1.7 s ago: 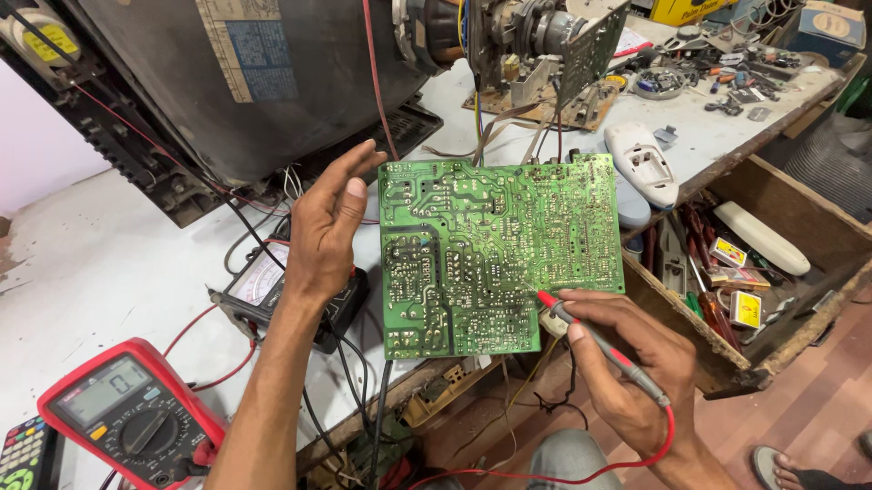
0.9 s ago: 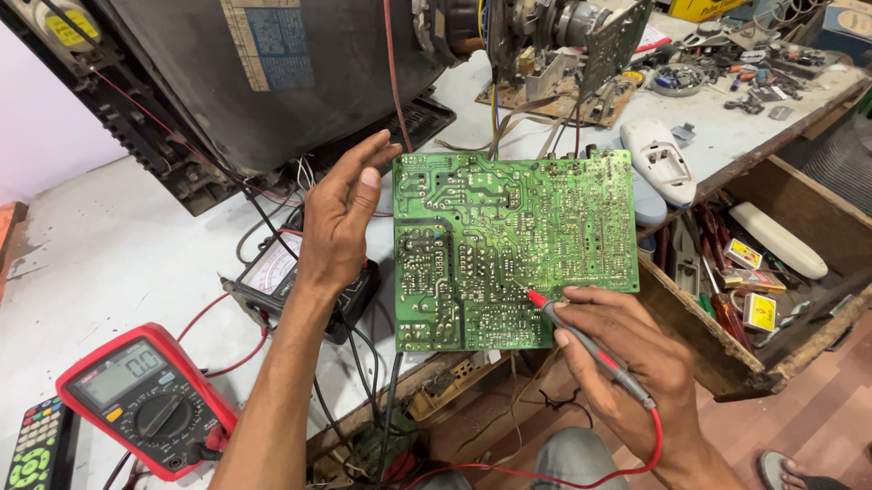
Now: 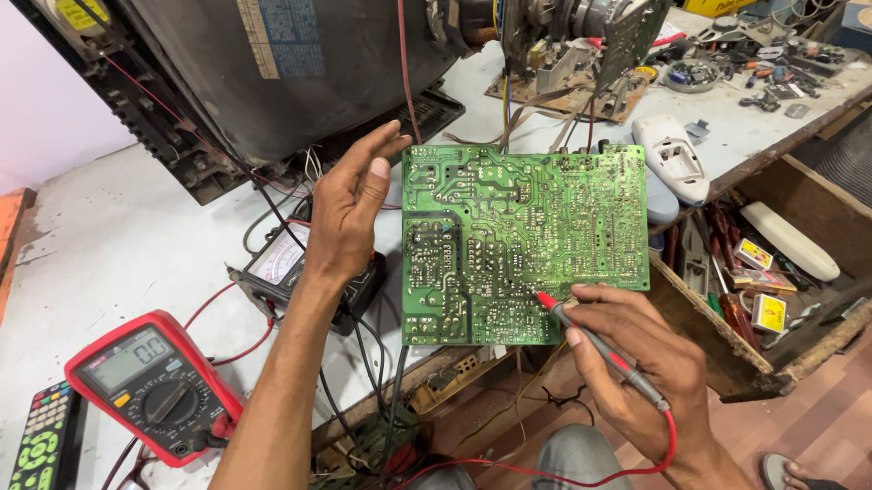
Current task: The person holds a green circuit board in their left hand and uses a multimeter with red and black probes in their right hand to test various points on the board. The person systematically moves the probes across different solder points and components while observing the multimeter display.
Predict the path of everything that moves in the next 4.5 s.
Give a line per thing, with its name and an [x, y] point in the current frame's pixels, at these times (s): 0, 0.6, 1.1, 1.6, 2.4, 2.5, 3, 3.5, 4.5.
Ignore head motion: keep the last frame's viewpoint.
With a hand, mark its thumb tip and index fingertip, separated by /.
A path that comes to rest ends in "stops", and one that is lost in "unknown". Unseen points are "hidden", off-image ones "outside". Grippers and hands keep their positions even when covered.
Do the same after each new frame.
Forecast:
red and gray multimeter probe: [604, 350] [606, 350] [605, 336] [605, 355] [613, 358] [612, 359] [614, 360] [615, 350] [617, 363]

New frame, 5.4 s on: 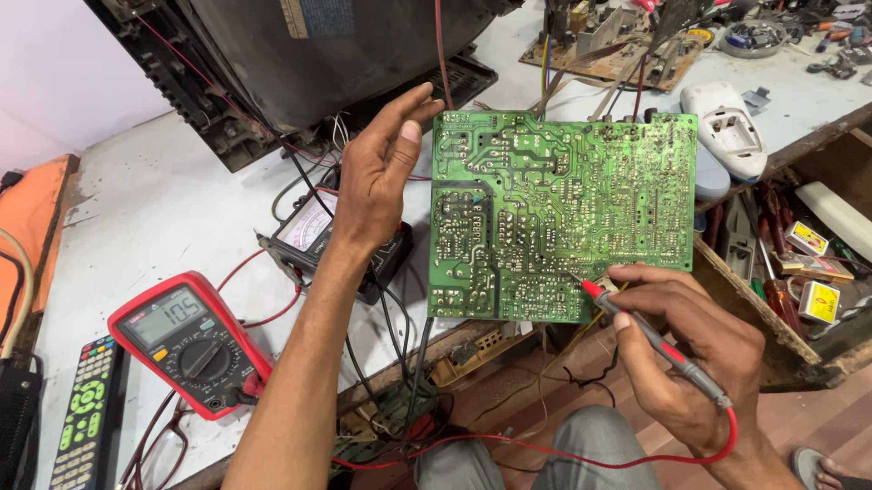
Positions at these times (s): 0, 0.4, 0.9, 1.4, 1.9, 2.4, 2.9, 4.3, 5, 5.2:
red and gray multimeter probe: [655, 342] [647, 343] [641, 343] [640, 344] [641, 343] [639, 343] [637, 343] [657, 340] stops
right hand: [625, 314]/[618, 300] [615, 316]/[611, 301] [608, 318]/[602, 302] [606, 318]/[602, 302] [608, 319]/[600, 302] [607, 320]/[601, 302] [606, 319]/[600, 301] [622, 313]/[615, 299] [627, 318]/[618, 308] [625, 320]/[618, 309]

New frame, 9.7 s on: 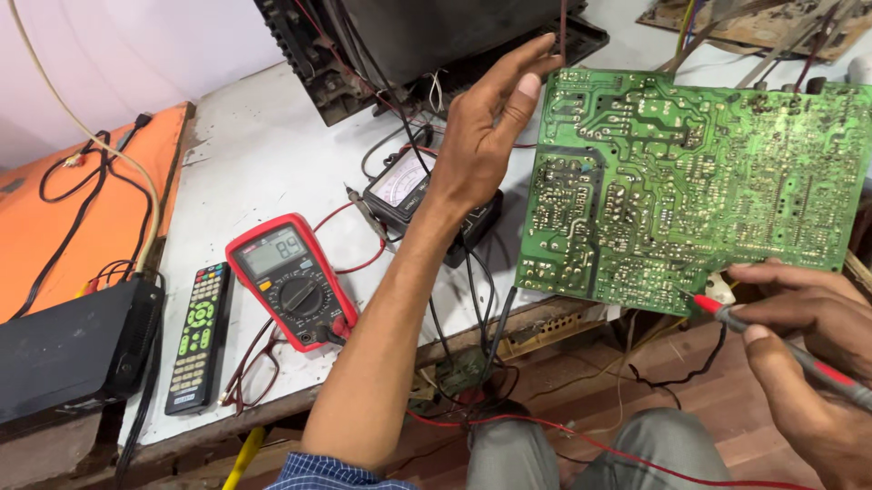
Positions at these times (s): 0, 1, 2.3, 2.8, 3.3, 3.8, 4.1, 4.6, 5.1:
red and gray multimeter probe: [801, 358] [803, 365] [804, 361] [804, 359] [810, 360] [810, 372] [802, 371] outside outside
right hand: [753, 328]/[738, 313] [759, 333]/[744, 323] [755, 331]/[740, 320] [756, 328]/[742, 316] [756, 330]/[743, 320] [757, 329]/[749, 319] [753, 330]/[740, 318] [850, 347]/[837, 351] outside/[866, 379]

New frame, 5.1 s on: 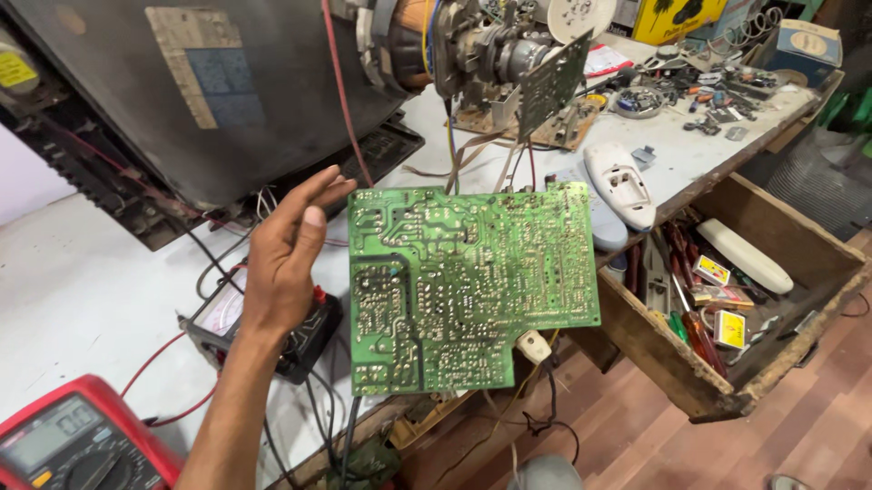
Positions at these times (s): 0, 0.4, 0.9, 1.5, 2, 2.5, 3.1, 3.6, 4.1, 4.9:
red and gray multimeter probe: [641, 429] [649, 425] [644, 315] [605, 272] [600, 275] [597, 276] [599, 275] [597, 277] [595, 278] [631, 363]
left hand: [320, 206]/[332, 169] [323, 211]/[336, 175] [323, 216]/[335, 180] [317, 210]/[332, 174] [308, 208]/[328, 176] [304, 205]/[323, 173] stops
right hand: [636, 396]/[611, 412] [734, 369]/[664, 363] [579, 302]/[613, 269] [559, 267]/[576, 239] [549, 274]/[551, 245] [545, 277]/[545, 244] [544, 276]/[549, 242] [544, 277]/[547, 240] [543, 276]/[554, 241] [614, 325]/[609, 293]

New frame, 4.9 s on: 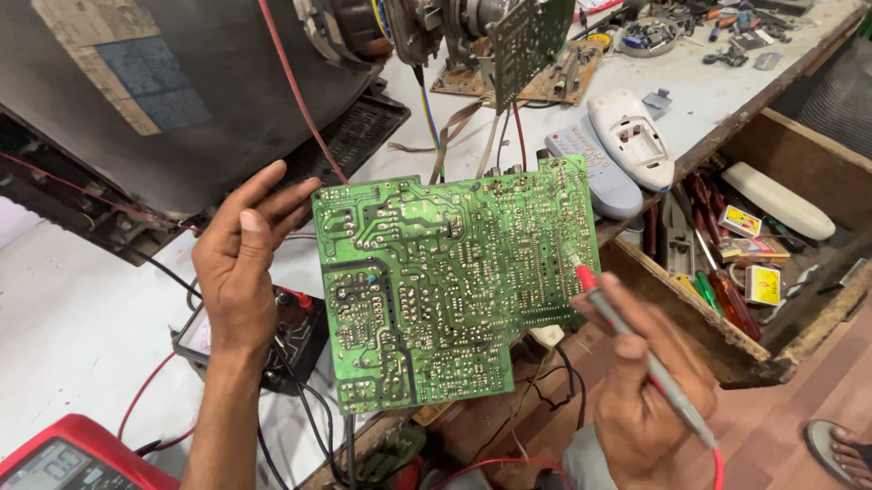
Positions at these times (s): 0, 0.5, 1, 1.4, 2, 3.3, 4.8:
red and gray multimeter probe: [644, 357] [616, 383] [597, 408] [601, 409] [594, 405] [583, 401] [595, 387]
left hand: [250, 207]/[279, 167] [247, 207]/[277, 166] [246, 205]/[276, 165] [246, 205]/[277, 165] [247, 201]/[276, 161] [229, 206]/[262, 162] [242, 205]/[268, 160]
right hand: [623, 315]/[616, 274] [564, 329]/[573, 308] [556, 355]/[566, 333] [555, 352]/[566, 329] [551, 349]/[556, 324] [537, 348]/[544, 323] [552, 354]/[551, 320]

